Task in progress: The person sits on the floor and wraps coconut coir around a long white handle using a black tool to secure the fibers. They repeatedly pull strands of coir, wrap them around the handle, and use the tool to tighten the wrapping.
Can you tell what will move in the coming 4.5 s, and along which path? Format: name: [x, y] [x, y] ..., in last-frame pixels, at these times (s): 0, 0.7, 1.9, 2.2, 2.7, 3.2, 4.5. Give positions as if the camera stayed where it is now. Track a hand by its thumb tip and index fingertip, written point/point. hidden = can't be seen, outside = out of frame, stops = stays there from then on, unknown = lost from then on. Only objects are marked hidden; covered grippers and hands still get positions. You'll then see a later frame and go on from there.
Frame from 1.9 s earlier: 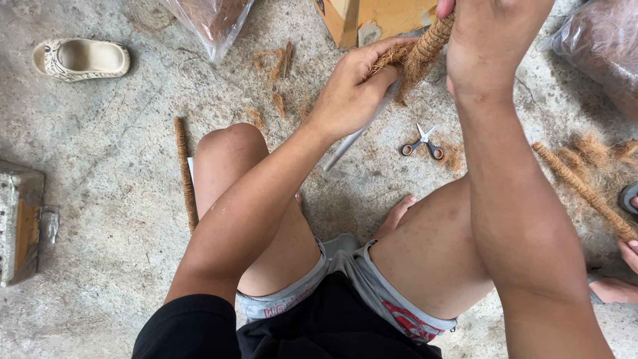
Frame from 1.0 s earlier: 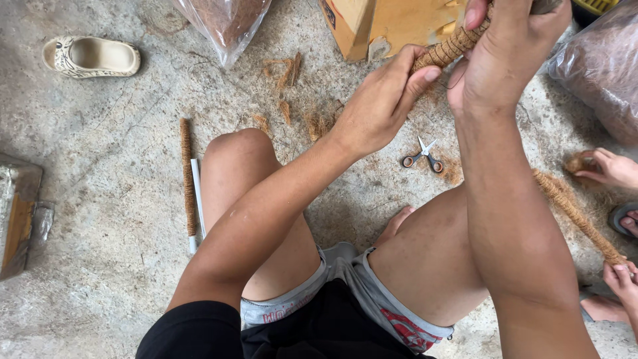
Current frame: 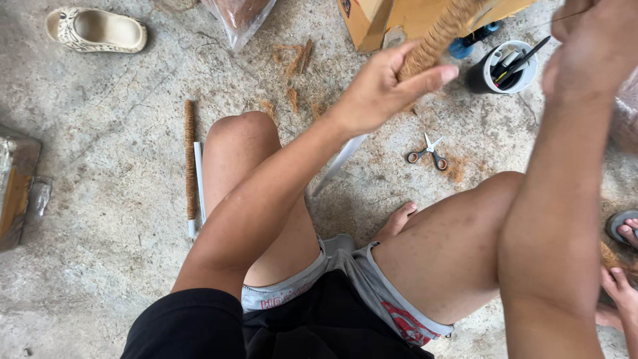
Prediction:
white pole wrapped in coir: [424, 55] [429, 45] [442, 44] [442, 44] [433, 49] [432, 52] [451, 26]
dark tube-shaped thread spool tool: [523, 15] [469, 33] [483, 31] [490, 31] [488, 31] [482, 35] [471, 29]
clump of brown coir fiber: hidden [407, 70] [417, 79] hidden hidden hidden [386, 20]
left hand: [454, 80]/[458, 59] [434, 94]/[424, 39] [417, 60]/[427, 63] [433, 71]/[433, 56] [443, 68]/[425, 49] [442, 73]/[421, 46] [395, 26]/[398, 3]
right hand: outside/[595, 19] [424, 35]/[431, 22] [431, 15]/[435, 23] [437, 20]/[443, 11] [436, 14]/[442, 39] [433, 24]/[443, 43] [404, 31]/[412, 35]

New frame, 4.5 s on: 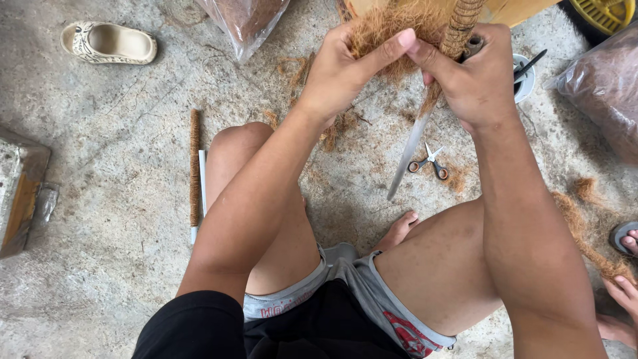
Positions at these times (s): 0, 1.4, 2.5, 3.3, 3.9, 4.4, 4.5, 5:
white pole wrapped in coir: [454, 42] [473, 43] [474, 41] [468, 38] [472, 39] [476, 42] [478, 44] [474, 48]
dark tube-shaped thread spool tool: [473, 45] [504, 35] [501, 40] [491, 36] [491, 40] [490, 48] [495, 49] [494, 52]
clump of brown coir fiber: [391, 35] [418, 42] [417, 31] [429, 21] [430, 29] [424, 56] [430, 59] [419, 50]
left hand: [399, 41]/[403, 20] [398, 35]/[411, 24] [407, 34]/[423, 26] [408, 34]/[422, 9] [410, 33]/[424, 13] [408, 52]/[447, 26] [421, 40]/[458, 30] [418, 41]/[433, 51]
right hand: [408, 46]/[416, 49] [434, 37]/[441, 23] [430, 46]/[443, 39] [413, 42]/[428, 23] [422, 48]/[431, 42] [426, 67]/[430, 51] [430, 64]/[436, 45] [420, 68]/[429, 53]

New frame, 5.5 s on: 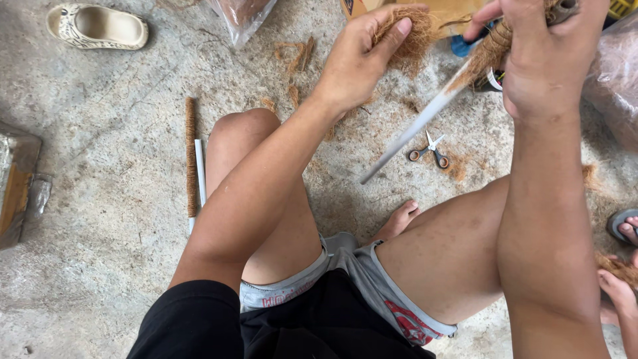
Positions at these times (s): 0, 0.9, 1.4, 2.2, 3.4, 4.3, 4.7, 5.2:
white pole wrapped in coir: [493, 45] [455, 57] [459, 56] [418, 44] [429, 51] [434, 62] [438, 64] [462, 59]
dark tube-shaped thread spool tool: [564, 8] [505, 28] [519, 35] [620, 19] [495, 38] [497, 35] [494, 40] [533, 29]
clump of brown coir fiber: [409, 38] [441, 65] [431, 73] hidden hidden [417, 73] [416, 80] [424, 65]
left hand: [413, 25]/[429, 6] [428, 62]/[445, 36] [426, 49]/[437, 71] [443, 64]/[434, 69] [441, 63]/[423, 53] [444, 81]/[447, 66] [414, 69]/[429, 64] [424, 59]/[435, 63]
right hand: outside [477, 9]/[496, 34] [496, 2]/[497, 32] [540, 27]/[538, 52] [444, 12]/[447, 32] [444, 23]/[452, 36] [458, 34]/[452, 43] [476, 29]/[479, 42]

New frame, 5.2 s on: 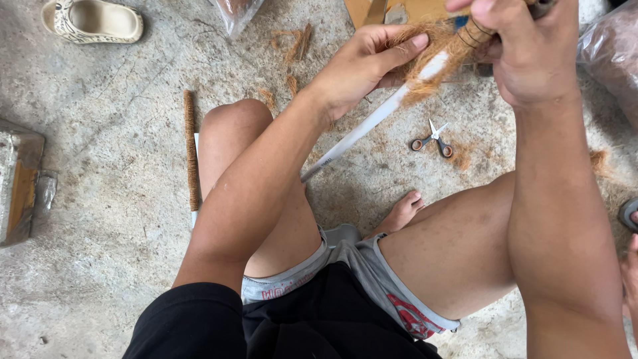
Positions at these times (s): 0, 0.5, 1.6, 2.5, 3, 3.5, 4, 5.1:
white pole wrapped in coir: [464, 42] [471, 36] [503, 29] [460, 25] [452, 27] [457, 26] [452, 26] [415, 13]
dark tube-shaped thread spool tool: [541, 7] outside outside outside outside outside [518, 12] outside
clump of brown coir fiber: [424, 50] [418, 2] [399, 8] [423, 25] [423, 44] [447, 46] hidden hidden
left hand: [424, 43]/[436, 47] outside [401, 0]/outside [416, 31]/[438, 18] [405, 23]/[425, 17] [441, 31]/[448, 45] [464, 47]/[447, 20] [445, 24]/[433, 36]
right hand: [479, 9]/[482, 23] outside outside outside outside outside/[464, 4] outside/[485, 34] outside/[569, 13]

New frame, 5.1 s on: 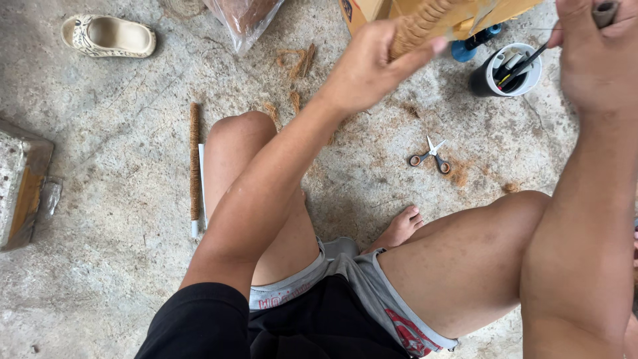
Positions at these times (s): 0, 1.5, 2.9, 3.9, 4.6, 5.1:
white pole wrapped in coir: [411, 35] [446, 150] [453, 11] [477, 76] [447, 194] [503, 22]
dark tube-shaped thread spool tool: [603, 14] hidden [499, 75] [387, 146] [486, 122] [469, 89]
left hand: [438, 45]/[428, 56] [394, 125]/[400, 121] [409, 76]/[407, 75] [434, 80]/[422, 84] [423, 159]/[410, 154] [421, 82]/[410, 84]
right hand: [564, 8]/[553, 38] [458, 76]/[496, 84] [465, 71]/[474, 88] [397, 129]/[410, 136] [450, 125]/[473, 149] [445, 78]/[452, 108]

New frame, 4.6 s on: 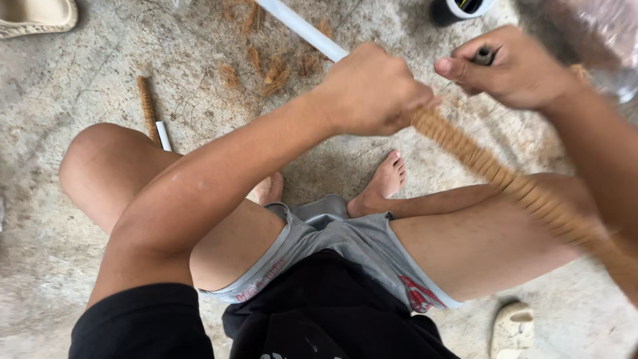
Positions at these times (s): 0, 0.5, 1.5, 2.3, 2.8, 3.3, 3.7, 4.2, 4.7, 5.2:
white pole wrapped in coir: [454, 142] outside outside outside outside [439, 146] [443, 148] outside outside outside
dark tube-shaped thread spool tool: [483, 56] [461, 21] outside outside [375, 83] [460, 54] [474, 66] outside outside outside
left hand: [423, 108]/[407, 105] [406, 20]/[392, 26] outside outside [396, 11]/[389, 15] [395, 116]/[386, 117] [394, 103]/[391, 101] outside outside outside
right hand: [445, 66]/[469, 90] [433, 12]/[442, 47] outside/[409, 19] outside [372, 60]/[403, 78] [426, 81]/[453, 81] [428, 76]/[443, 105] outside outside outside

